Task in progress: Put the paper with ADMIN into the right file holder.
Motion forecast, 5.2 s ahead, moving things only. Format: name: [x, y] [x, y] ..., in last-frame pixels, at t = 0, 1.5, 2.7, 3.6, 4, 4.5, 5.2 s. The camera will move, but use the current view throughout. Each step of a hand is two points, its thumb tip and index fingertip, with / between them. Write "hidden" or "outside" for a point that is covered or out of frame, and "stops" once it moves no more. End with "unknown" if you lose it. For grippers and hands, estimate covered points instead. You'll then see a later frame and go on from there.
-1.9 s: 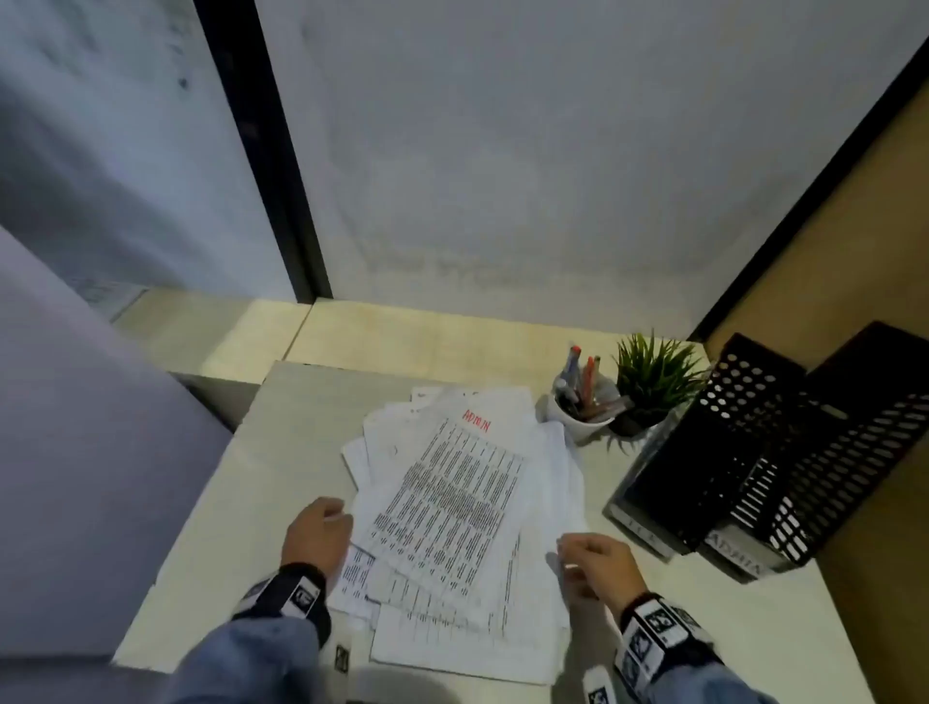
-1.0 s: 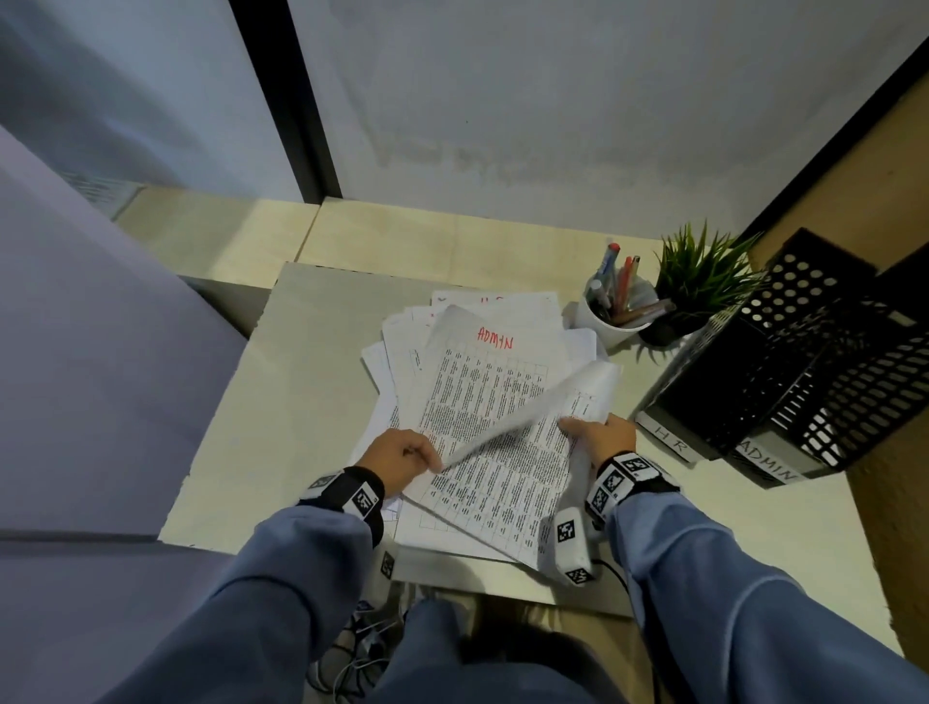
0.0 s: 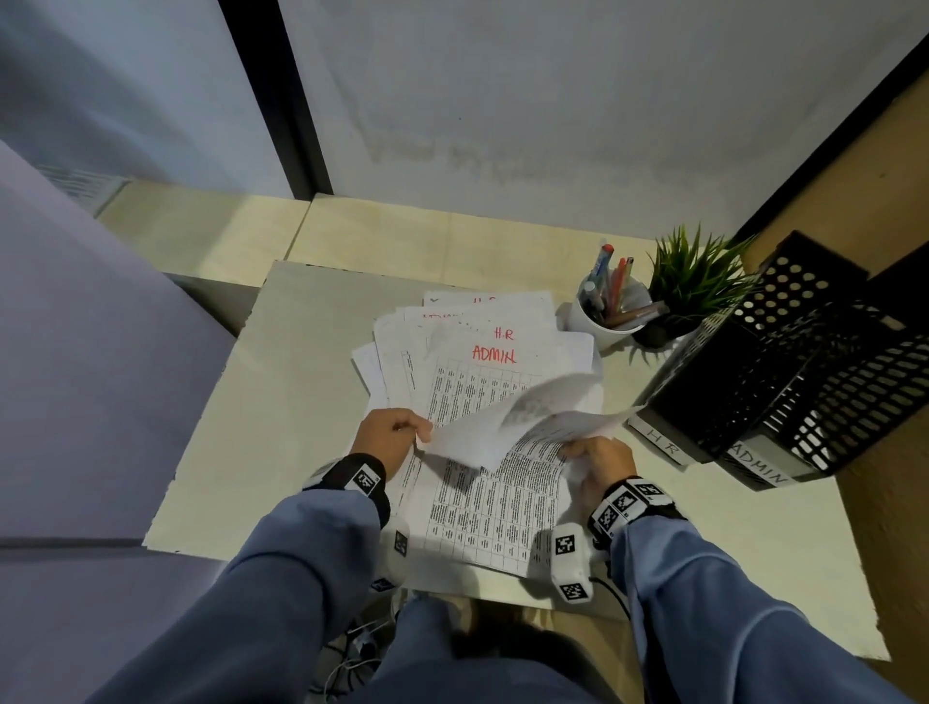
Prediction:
printed sheets marked ADMIN: [496, 464] [504, 477] [516, 464] [535, 387] [846, 325] outside [859, 364]
left hand: [401, 437]/[425, 441] [418, 448]/[442, 448] [439, 429]/[451, 431] [503, 386]/[501, 387] [762, 328]/[802, 359] [865, 369]/[877, 352] [890, 425]/[841, 381]
right hand: [566, 460]/[563, 451] [574, 468]/[565, 456] [578, 451]/[582, 444] [587, 409]/[592, 386] [924, 409]/outside [853, 445]/[837, 455] [872, 433]/[876, 417]

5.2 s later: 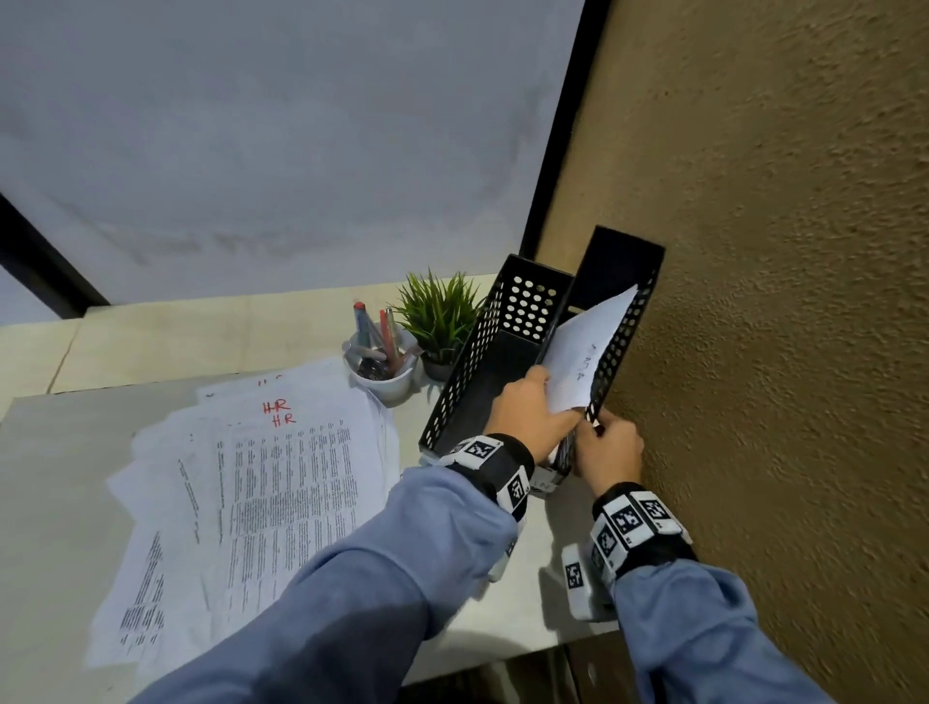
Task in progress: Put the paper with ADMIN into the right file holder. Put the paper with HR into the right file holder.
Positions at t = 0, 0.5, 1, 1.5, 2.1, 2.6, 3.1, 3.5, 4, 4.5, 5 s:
printed sheets marked ADMIN: [584, 356] [588, 381] stops
printed sheets marked HR: [290, 508] [290, 508] [289, 522] [293, 532] [297, 532] [313, 558] [297, 560] [290, 543] [291, 524] [265, 441] [352, 362]
left hand: [582, 410]/[552, 380] [265, 494]/[242, 480] [243, 524]/[227, 532] [240, 544]/[236, 514] [195, 544]/[212, 523] [167, 537]/[168, 523] [188, 520]/[174, 527] [145, 520]/[172, 505] [182, 466]/[225, 474] [222, 469]/[222, 455] [287, 355]/[286, 374]
right hand: [586, 418]/[595, 401] [439, 426]/[426, 406] [354, 506]/[366, 503] [339, 482]/[389, 451] [386, 490]/[375, 480] [390, 491]/[376, 485] [382, 502]/[361, 502] [380, 492]/[363, 483] [362, 473]/[364, 456] [313, 434]/[306, 416] [423, 425]/[419, 432]

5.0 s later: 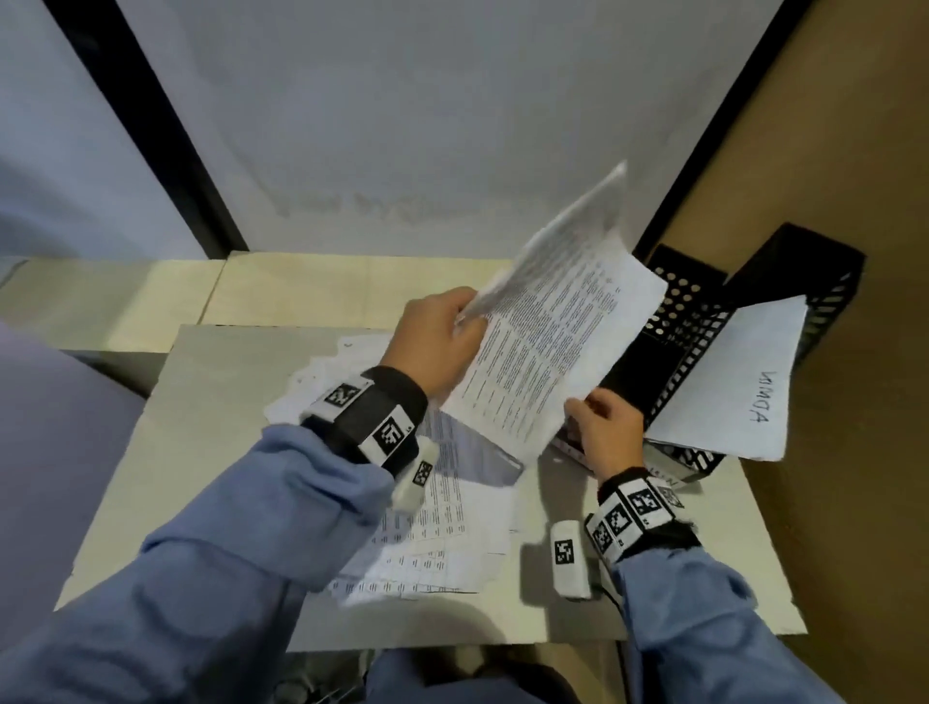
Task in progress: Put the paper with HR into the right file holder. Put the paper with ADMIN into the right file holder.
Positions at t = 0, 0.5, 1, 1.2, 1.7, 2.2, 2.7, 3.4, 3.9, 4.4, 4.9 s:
printed sheets marked HR: [549, 331] [637, 341] [627, 354] [615, 370] stops
printed sheets marked ADMIN: [443, 486] [443, 486] [443, 486] [443, 486] [443, 486] [387, 469] [389, 461] [421, 489] [416, 468] [409, 488] [427, 496]
left hand: [481, 316]/[481, 334] [603, 317]/[604, 321] [591, 329]/[591, 325] [581, 314]/[566, 315] [348, 454]/[312, 451] [356, 464]/[348, 459] [342, 440]/[338, 449] [316, 438]/[317, 436] [326, 436]/[324, 433] [351, 457]/[368, 449] [351, 437]/[347, 450]
right hand: [570, 402]/[567, 409] [597, 458]/[589, 443] [594, 464]/[590, 446] [575, 456]/[568, 439] [479, 467]/[482, 467] [466, 459]/[482, 449] [479, 435]/[493, 452] [527, 454]/[520, 451] [509, 452]/[516, 432] [501, 444]/[489, 415] [500, 455]/[502, 447]

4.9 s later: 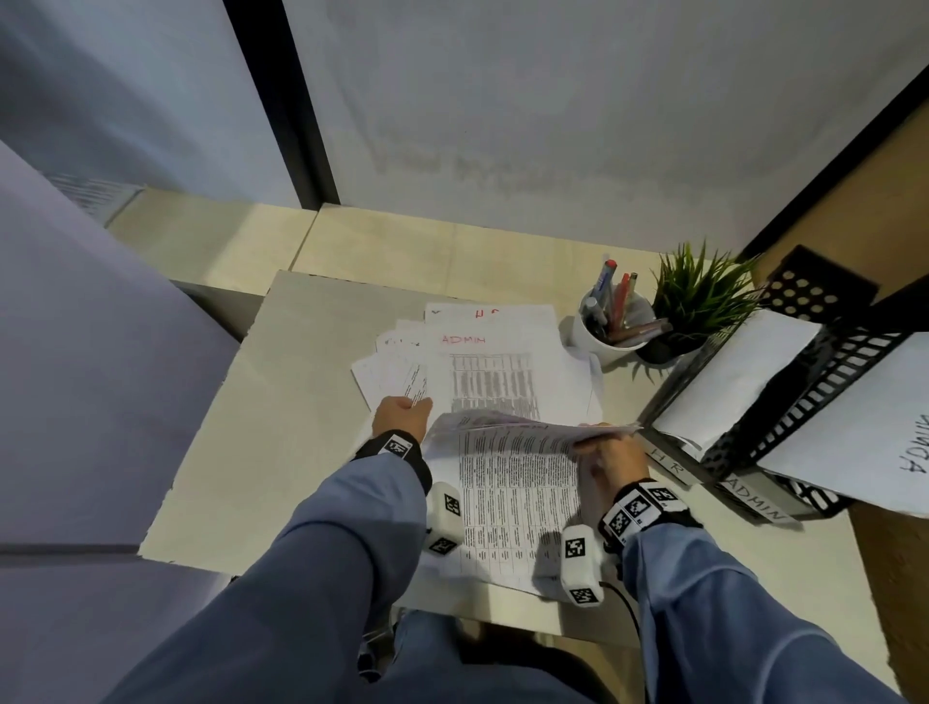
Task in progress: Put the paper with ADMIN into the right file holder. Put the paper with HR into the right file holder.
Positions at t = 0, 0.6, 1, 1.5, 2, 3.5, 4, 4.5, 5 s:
printed sheets marked ADMIN: [515, 479] [511, 466] [519, 483] [536, 337] [535, 376] outside outside [870, 365] [878, 425]
left hand: [435, 405]/[428, 417] [408, 404]/[416, 393] [429, 427]/[440, 436] [480, 342]/[470, 322] [484, 371]/[470, 346] outside [893, 424]/[891, 407] [870, 462]/[862, 409] [459, 429]/[430, 409]
right hand: [583, 448]/[583, 440] [582, 459]/[578, 445] [595, 447]/[581, 440] [600, 339]/[616, 313] [590, 379]/[611, 363] outside outside outside/[921, 388] [636, 429]/[631, 410]

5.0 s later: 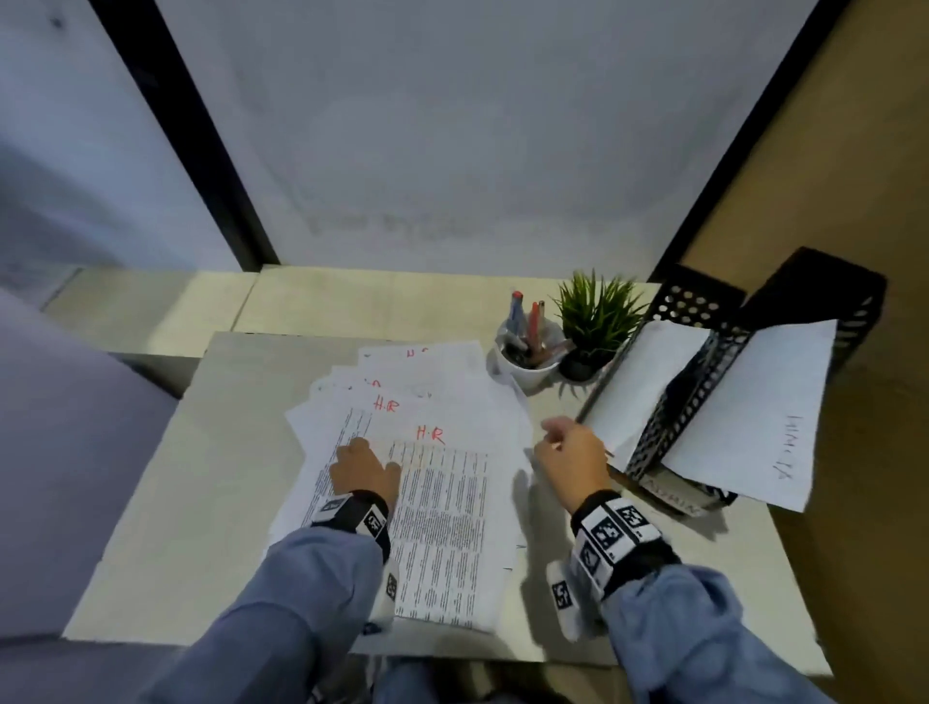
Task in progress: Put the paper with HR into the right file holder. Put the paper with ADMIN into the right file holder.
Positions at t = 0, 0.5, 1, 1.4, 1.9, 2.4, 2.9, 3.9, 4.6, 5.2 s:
printed sheets marked HR: [433, 523] [429, 524] [420, 544] [416, 519] [430, 497] [432, 394] [515, 331] [667, 324] [645, 387] [645, 387]
printed sheets marked Admin: hidden hidden hidden [356, 408] [356, 408] [356, 408] [356, 408] [356, 408] [356, 408] [407, 474]
left hand: [391, 464]/[365, 448] [386, 485]/[393, 476] [330, 467]/[299, 448] [306, 456]/[311, 444] [365, 444]/[379, 458] [380, 401]/[376, 388] [450, 370]/[444, 390] [629, 342]/[619, 351] [455, 383]/[440, 389] [355, 478]/[327, 473]
right hand: [545, 443]/[543, 425] [493, 495]/[503, 476] [523, 500]/[505, 488] [518, 495]/[502, 481] [501, 477]/[502, 464] [490, 394]/[495, 367] [607, 390]/[628, 370] [639, 357]/[647, 333] [535, 401]/[529, 382] [474, 486]/[497, 465]

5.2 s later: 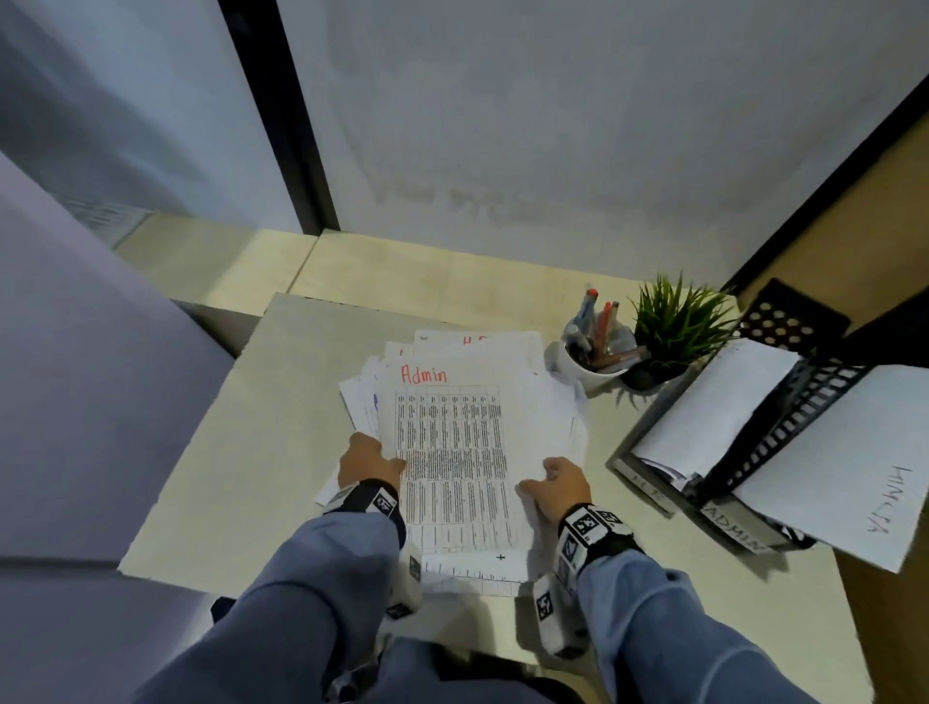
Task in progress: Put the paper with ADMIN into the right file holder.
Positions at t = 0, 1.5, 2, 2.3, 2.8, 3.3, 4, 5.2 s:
printed sheets marked Admin: [453, 462] [498, 492] [498, 502] [501, 509] [500, 497] [498, 516] [503, 488] [512, 401]
left hand: [404, 459]/[376, 449] [406, 468]/[423, 464] [416, 449]/[417, 448] [442, 445]/[434, 439] [411, 469]/[431, 467] [410, 439]/[409, 446] [397, 454]/[417, 444] [461, 392]/[453, 372]
right hand: [524, 486]/[547, 467] [586, 470]/[570, 462] [559, 508]/[559, 501] [573, 514]/[572, 502] [562, 487]/[565, 478] [565, 491]/[547, 483] [580, 478]/[576, 467] [564, 411]/[566, 402]

